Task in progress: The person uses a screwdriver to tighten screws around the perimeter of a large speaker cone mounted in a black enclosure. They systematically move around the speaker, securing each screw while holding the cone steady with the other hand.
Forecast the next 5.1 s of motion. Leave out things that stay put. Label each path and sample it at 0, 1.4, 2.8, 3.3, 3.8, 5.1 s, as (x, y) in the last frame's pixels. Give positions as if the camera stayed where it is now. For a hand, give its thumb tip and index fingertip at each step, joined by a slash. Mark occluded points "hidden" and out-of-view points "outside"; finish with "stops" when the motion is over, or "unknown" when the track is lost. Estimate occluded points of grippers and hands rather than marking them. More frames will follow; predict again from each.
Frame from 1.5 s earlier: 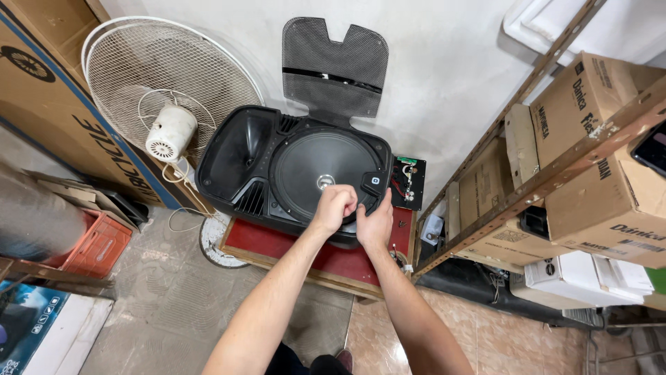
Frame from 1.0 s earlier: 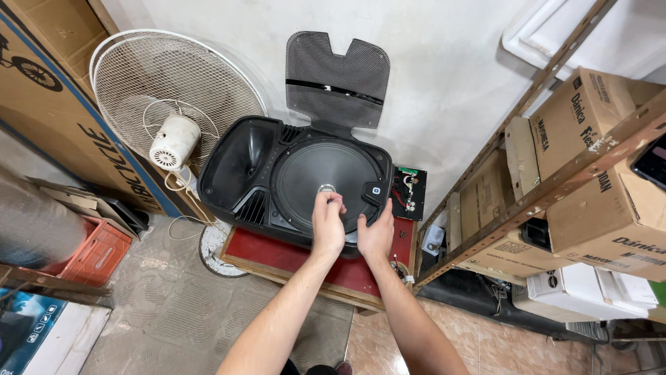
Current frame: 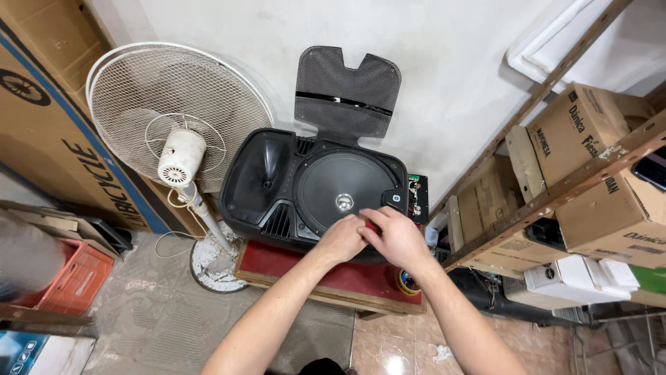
red and blue handled screwdriver: (369, 225) (385, 237) hidden (367, 225) hidden hidden
left hand: (373, 237)/(367, 234) (296, 248)/(312, 211) stops
right hand: (360, 231)/(360, 213) (378, 237)/(392, 245) (374, 234)/(393, 230) (372, 226)/(376, 229) (378, 237)/(388, 237) (377, 231)/(384, 233)

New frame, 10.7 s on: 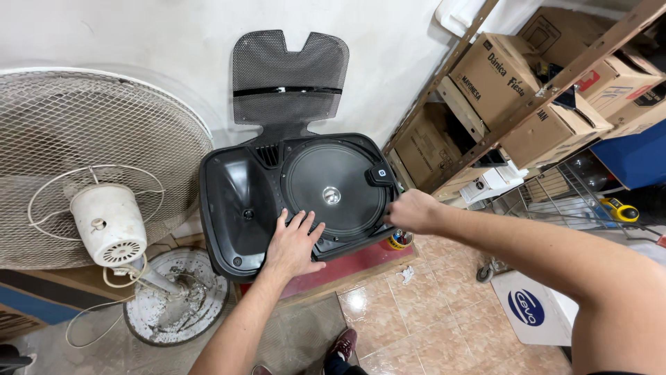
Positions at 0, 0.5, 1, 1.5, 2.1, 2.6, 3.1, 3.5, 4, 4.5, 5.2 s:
red and blue handled screwdriver: (387, 218) (376, 221) (363, 224) (349, 227) (343, 230) hidden hidden hidden hidden hidden (348, 227)
left hand: (323, 265)/(323, 225) (325, 265)/(325, 226) (325, 265)/(323, 226) (322, 267)/(336, 228) (323, 268)/(337, 235) (322, 268)/(338, 234) (323, 268)/(336, 236) (323, 269)/(333, 238) (323, 268)/(332, 238) stops
right hand: (396, 219)/(398, 221) (398, 219)/(402, 221) (388, 218)/(392, 218) (358, 230)/(360, 225) (353, 231)/(353, 227) (354, 232)/(354, 227) (355, 230)/(355, 226) (351, 225)/(355, 230) (350, 228)/(354, 227) (331, 230)/(329, 218) (353, 233)/(349, 215)

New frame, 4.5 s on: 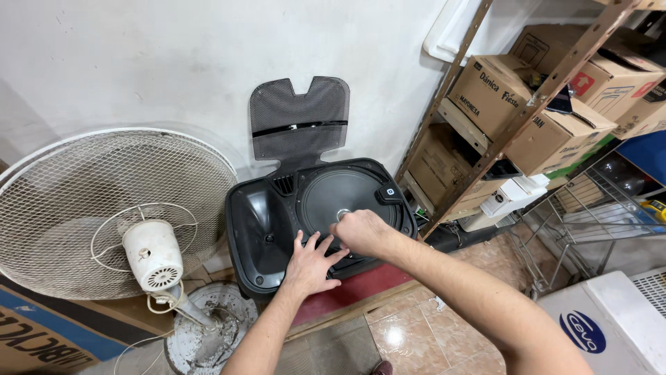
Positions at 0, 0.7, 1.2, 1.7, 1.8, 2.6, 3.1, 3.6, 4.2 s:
right hand: (343, 245)/(341, 234) (363, 245)/(358, 230) (358, 253)/(354, 237) (362, 253)/(355, 240) (362, 252)/(355, 240) (364, 250)/(357, 236) (359, 248)/(353, 235) (355, 250)/(353, 232) (372, 246)/(365, 235)

